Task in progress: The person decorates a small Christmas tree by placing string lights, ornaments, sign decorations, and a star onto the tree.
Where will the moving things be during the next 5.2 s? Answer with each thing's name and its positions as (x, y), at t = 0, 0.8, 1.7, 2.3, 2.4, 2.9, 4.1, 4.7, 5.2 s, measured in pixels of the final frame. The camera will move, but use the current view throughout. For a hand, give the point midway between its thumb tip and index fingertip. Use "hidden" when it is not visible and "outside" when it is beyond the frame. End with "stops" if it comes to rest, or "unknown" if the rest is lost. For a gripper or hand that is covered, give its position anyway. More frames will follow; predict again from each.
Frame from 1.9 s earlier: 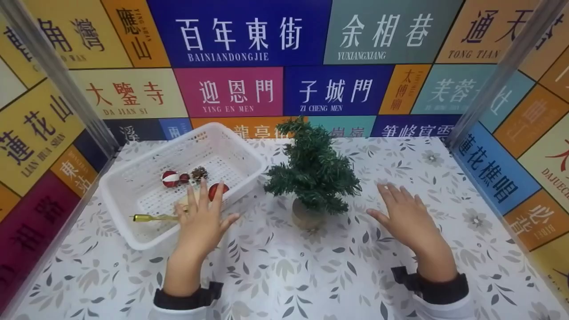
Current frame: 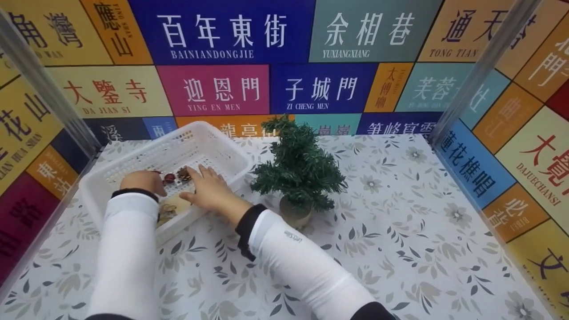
thin wire string lights: hidden hidden (201, 170) (210, 168) (211, 169) (215, 173) (197, 160) (252, 202) (298, 224)
left hand: (169, 192) (186, 180) (209, 160) (214, 167) (216, 172) (222, 182) (198, 152) (247, 192) (293, 225)
right hand: (191, 176) (194, 174) (204, 171) (219, 159) (221, 156) (220, 147) (212, 161) (273, 204) (314, 221)

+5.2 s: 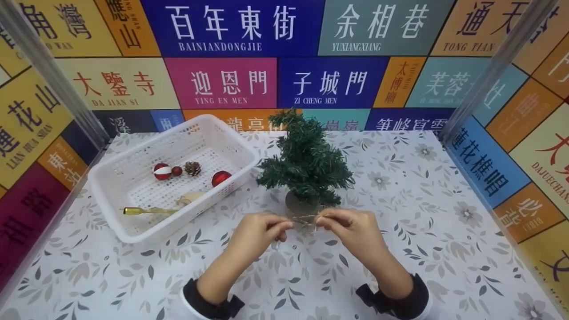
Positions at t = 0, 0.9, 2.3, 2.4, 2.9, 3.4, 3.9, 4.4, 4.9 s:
thin wire string lights: (304, 220) (311, 245) (313, 240) (318, 243) (323, 244) (326, 242) (328, 235) (314, 241) (308, 245)
left hand: (299, 221) (308, 249) (304, 238) (312, 250) (325, 272) (319, 260) (313, 250) (311, 249) (310, 246)
right hand: (321, 216) (329, 235) (333, 231) (333, 231) (334, 231) (340, 227) (353, 213) (332, 236) (323, 252)

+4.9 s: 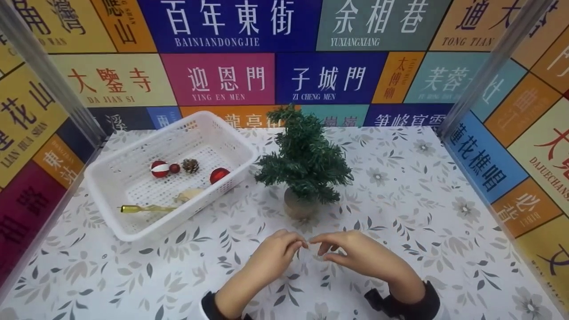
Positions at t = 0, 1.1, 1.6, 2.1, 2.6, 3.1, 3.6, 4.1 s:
thin wire string lights: (308, 242) (308, 234) (303, 227) (304, 219) (305, 209) (309, 202) (312, 203) (311, 194)
left hand: (310, 242) (286, 230) (271, 219) (255, 211) (245, 204) (249, 184) (251, 180) (253, 169)
right hand: (322, 248) (341, 231) (352, 234) (366, 223) (381, 209) (385, 208) (385, 216) (384, 207)

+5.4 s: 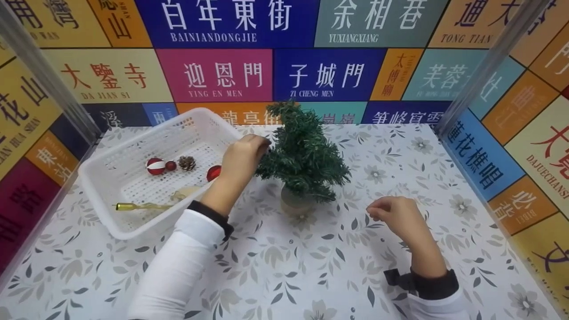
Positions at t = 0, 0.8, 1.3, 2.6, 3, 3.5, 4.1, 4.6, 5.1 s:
thin wire string lights: (317, 181) (318, 181) (317, 182) (320, 185) (321, 188) (336, 199) (347, 210) (349, 216) (349, 219)
left hand: (274, 140) (278, 143) (280, 144) (265, 140) (280, 171) (346, 226) (369, 227) (369, 229) (373, 234)
right hand: (373, 206) (375, 206) (374, 207) (381, 197) (379, 199) (374, 201) (365, 202) (361, 202) (358, 202)

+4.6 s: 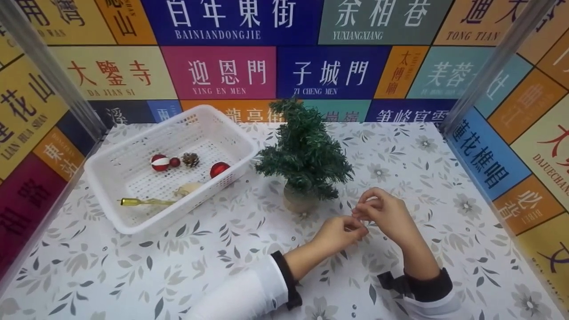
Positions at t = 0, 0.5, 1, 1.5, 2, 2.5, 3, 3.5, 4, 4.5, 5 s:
thin wire string lights: (351, 213) (351, 217) (350, 216) (342, 213) (337, 205) (335, 204) (329, 202) (321, 194) (314, 196) (313, 166) (313, 148)
left hand: (371, 227) (376, 232) (354, 227) (332, 223) (324, 214) (323, 214) (306, 221) (297, 200) (283, 211) (285, 173) (292, 146)
right hand: (364, 200) (360, 200) (366, 197) (369, 190) (366, 192) (367, 188) (369, 186) (370, 185) (367, 171) (363, 162) (358, 161)

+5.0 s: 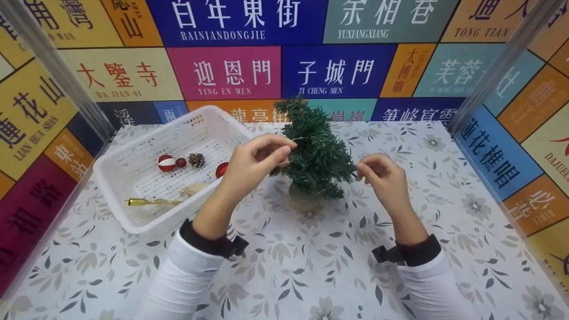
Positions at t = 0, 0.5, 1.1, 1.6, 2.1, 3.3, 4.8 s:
thin wire string lights: (318, 148) (318, 146) (306, 129) (303, 120) (301, 122) (306, 139) (298, 160)
left hand: (297, 146) (296, 143) (295, 106) (290, 87) (286, 90) (282, 119) (270, 143)
right hand: (364, 160) (367, 156) (363, 139) (357, 132) (355, 131) (355, 133) (359, 148)

